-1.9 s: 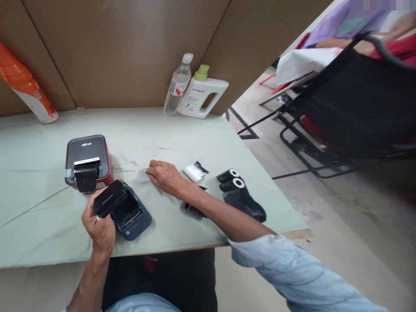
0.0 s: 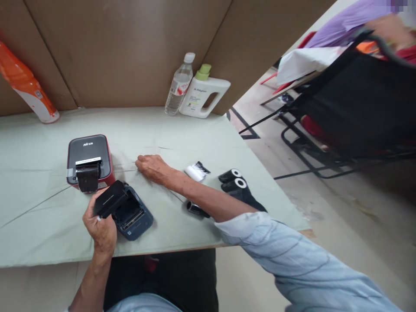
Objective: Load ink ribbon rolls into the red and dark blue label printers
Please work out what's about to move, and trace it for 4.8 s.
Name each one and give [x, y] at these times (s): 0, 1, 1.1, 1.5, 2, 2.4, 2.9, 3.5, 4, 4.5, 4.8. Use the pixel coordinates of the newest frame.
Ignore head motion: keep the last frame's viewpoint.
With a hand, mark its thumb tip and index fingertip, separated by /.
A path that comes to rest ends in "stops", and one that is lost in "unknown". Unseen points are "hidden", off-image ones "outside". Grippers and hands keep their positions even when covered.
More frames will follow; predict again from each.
left hand: [110, 198]/[109, 191] [107, 197]/[107, 192] [108, 197]/[107, 193] [108, 197]/[106, 193] [108, 197]/[105, 192] [111, 194]/[110, 196] [122, 198]/[117, 189] [131, 199]/[126, 188] [130, 197]/[126, 187] [127, 202]/[122, 190] [126, 200]/[122, 191]
right hand: [142, 166]/[139, 168] [147, 183]/[148, 187] [149, 184]/[149, 189] [153, 185]/[154, 190] [149, 206]/[136, 196] [143, 215]/[135, 201] [143, 212]/[137, 195] [141, 204]/[138, 184] [150, 176]/[146, 177] [150, 167]/[146, 171] [151, 167]/[146, 169]

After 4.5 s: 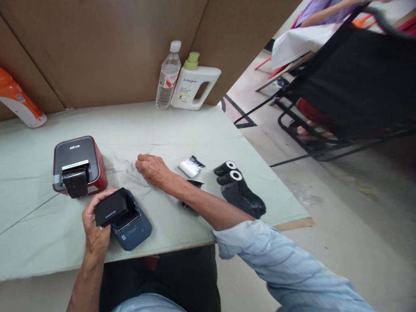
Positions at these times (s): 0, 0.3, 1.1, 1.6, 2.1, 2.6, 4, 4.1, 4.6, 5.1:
dark blue label printer with black lid: [126, 219] [126, 220] [126, 221] [126, 221] [126, 223] [130, 226] [129, 227] [129, 227] [123, 230] [121, 229]
small metal pin: hidden hidden hidden hidden [134, 193] [125, 190] hidden hidden hidden hidden
left hand: [118, 206]/[113, 194] [116, 205]/[113, 194] [116, 205]/[113, 194] [116, 206]/[111, 194] [112, 205]/[109, 197] [117, 207]/[118, 200] [115, 204]/[113, 199] [116, 205]/[113, 197] [110, 209]/[106, 202] [102, 204]/[103, 202]
right hand: [142, 166]/[139, 171] [143, 166]/[139, 169] [143, 167]/[139, 170] [136, 183]/[138, 188] [134, 198]/[136, 197] [130, 188]/[125, 191] [140, 194]/[139, 200] [141, 198]/[139, 204] [138, 204]/[136, 208] [137, 213]/[133, 218]

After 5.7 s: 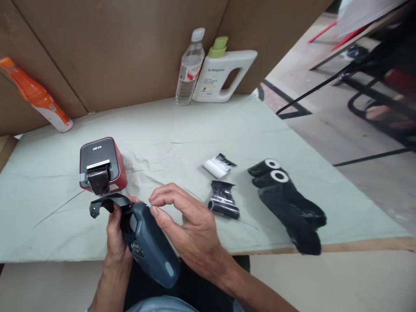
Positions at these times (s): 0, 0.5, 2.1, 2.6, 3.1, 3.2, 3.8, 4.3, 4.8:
dark blue label printer with black lid: [144, 238] [160, 249] [171, 266] [172, 262] [172, 258] [173, 257] [179, 253] [181, 246] [175, 250]
small metal pin: [149, 205] [147, 205] [170, 227] [171, 217] [176, 210] [176, 207] [171, 200] [171, 195] [179, 203]
left hand: [120, 203]/[128, 204] [136, 198]/[143, 204] [162, 207]/[162, 213] unknown
right hand: [155, 205]/[152, 212] [154, 203]/[151, 214] [180, 225]/[175, 243] [182, 216]/[174, 234] [187, 208]/[178, 223] [185, 205]/[179, 218] [179, 200]/[177, 211] [178, 194]/[176, 204] [188, 205]/[184, 212]

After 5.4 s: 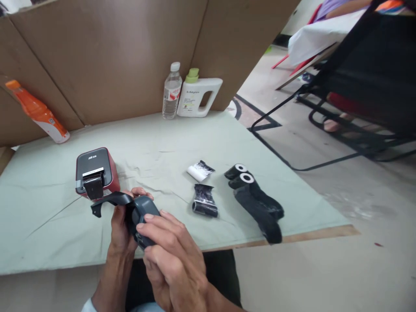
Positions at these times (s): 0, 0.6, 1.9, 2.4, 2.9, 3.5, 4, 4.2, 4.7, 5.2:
dark blue label printer with black lid: [142, 224] [143, 226] [156, 262] [161, 273] [165, 266] [178, 255] [180, 251] [180, 250] [180, 247] [180, 245]
small metal pin: [152, 226] [139, 261] [165, 249] [158, 253] [164, 248] [175, 213] [167, 197] stops
left hand: [124, 200]/[131, 201] [132, 193]/[136, 200] [151, 204]/[143, 211] unknown
right hand: [154, 252]/[143, 258] [154, 259]/[141, 270] [177, 251]/[168, 267] [168, 252]/[158, 267] [175, 249]/[165, 263] [181, 212]/[175, 222] [174, 196]/[169, 204] [172, 194]/[168, 202] [172, 193]/[170, 205] [173, 195]/[170, 207]

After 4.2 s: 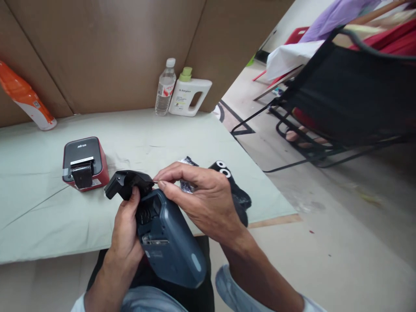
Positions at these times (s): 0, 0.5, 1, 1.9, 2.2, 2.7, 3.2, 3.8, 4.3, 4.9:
dark blue label printer with black lid: [165, 233] [165, 231] [165, 229] [148, 216] [138, 209] [135, 207] [135, 206] [141, 233] [142, 242] [142, 245]
small metal pin: [155, 182] [157, 182] [156, 184] [157, 195] [157, 198] hidden hidden hidden hidden hidden
left hand: [144, 185]/[149, 189] [142, 183]/[149, 188] [141, 183]/[146, 185] [124, 183]/[124, 183] [120, 182]/[118, 181] [123, 184]/[123, 185] [122, 183]/[122, 184] [131, 195]/[135, 195] [128, 200]/[139, 201] [125, 196]/[131, 203]
right hand: [161, 181]/[157, 188] [162, 180]/[159, 190] [163, 182]/[159, 192] [169, 198]/[168, 204] [162, 199]/[157, 205] [155, 195]/[152, 198] [156, 195]/[152, 198] [155, 194]/[156, 203] [147, 199]/[149, 206] [146, 195]/[149, 204]

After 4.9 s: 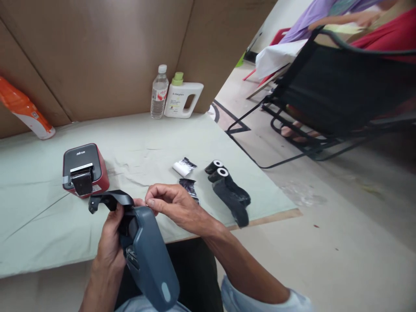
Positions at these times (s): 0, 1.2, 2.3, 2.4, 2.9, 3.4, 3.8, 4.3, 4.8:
dark blue label printer with black lid: [144, 250] [122, 240] [129, 253] [129, 256] [135, 220] [144, 210] [148, 207] [145, 206] [149, 211]
small metal pin: hidden [131, 263] hidden hidden [168, 222] [169, 189] [170, 184] [170, 190] [168, 207]
left hand: [125, 201]/[132, 207] [122, 190]/[122, 200] [138, 199]/[130, 208] [141, 201]/[131, 210] [113, 193]/[121, 191] [130, 199]/[130, 188] [141, 206]/[131, 184] [136, 206]/[131, 186] [140, 214]/[140, 196]
right hand: [145, 199]/[149, 208] [134, 264]/[125, 277] [156, 287]/outside [158, 281]/[147, 310] [175, 222]/[166, 227] [178, 186]/[170, 188] [177, 179]/[167, 182] [175, 190]/[168, 190] [174, 210]/[169, 210]

